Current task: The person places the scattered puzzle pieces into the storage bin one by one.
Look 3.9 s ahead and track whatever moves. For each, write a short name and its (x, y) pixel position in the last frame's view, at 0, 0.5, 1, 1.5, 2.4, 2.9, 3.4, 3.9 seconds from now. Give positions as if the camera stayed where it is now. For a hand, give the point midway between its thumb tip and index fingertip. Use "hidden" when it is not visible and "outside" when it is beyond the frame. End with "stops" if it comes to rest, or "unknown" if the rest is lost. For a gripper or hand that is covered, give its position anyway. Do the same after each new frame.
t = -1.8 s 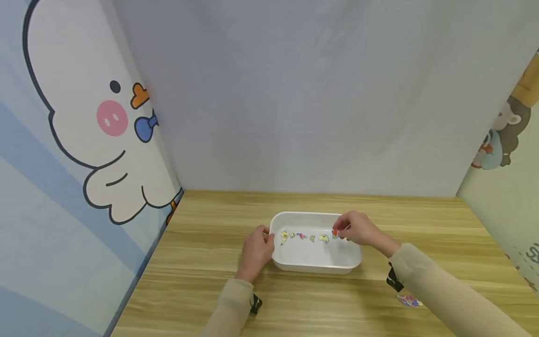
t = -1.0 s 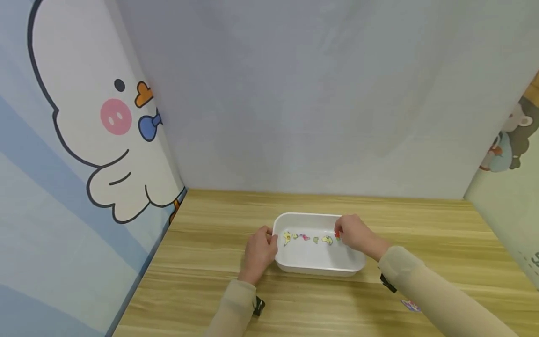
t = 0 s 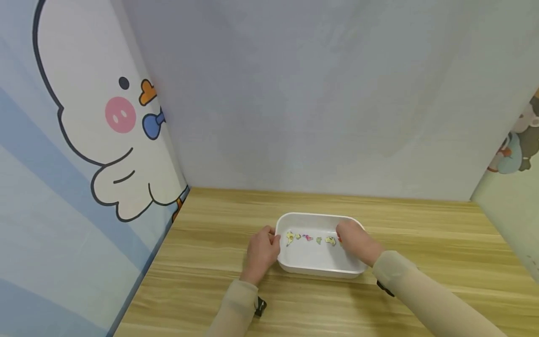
right hand: (335, 235) (334, 234) (334, 234) (347, 228) (386, 248) (404, 286) (407, 296) (409, 296)

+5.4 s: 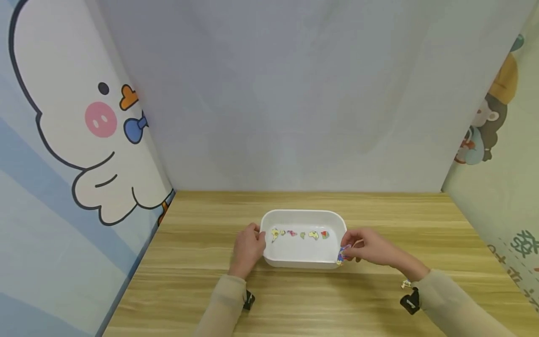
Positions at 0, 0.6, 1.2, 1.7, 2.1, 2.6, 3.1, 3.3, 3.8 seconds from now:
purple and pink puzzle piece: (342, 254) (320, 237) (299, 240) (289, 246) (287, 251) (289, 252) (286, 253) stops
right hand: (335, 247) (315, 232) (298, 234) (290, 240) (288, 246) stops

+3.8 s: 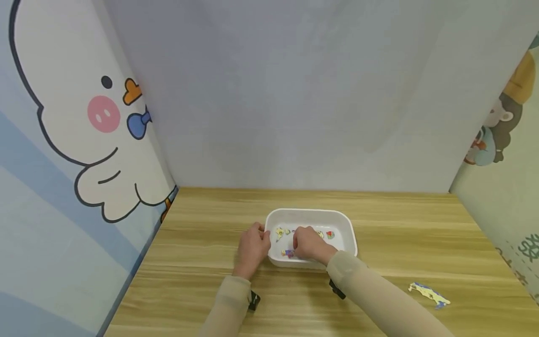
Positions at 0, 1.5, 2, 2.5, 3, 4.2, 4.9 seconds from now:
long yellow and blue puzzle piece: (430, 294) (430, 294) (430, 294) (435, 291) (433, 293) (387, 248) (345, 238)
right hand: (292, 246) (360, 243) (389, 260) (414, 284) (415, 286) (369, 240) (330, 231)

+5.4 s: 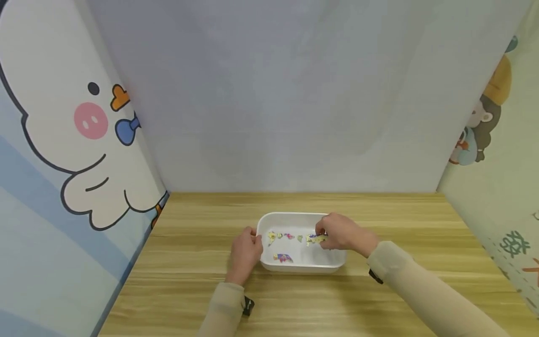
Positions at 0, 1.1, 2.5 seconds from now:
long yellow and blue puzzle piece: (318, 240) (311, 255) hidden
right hand: (314, 236) (310, 250) unknown

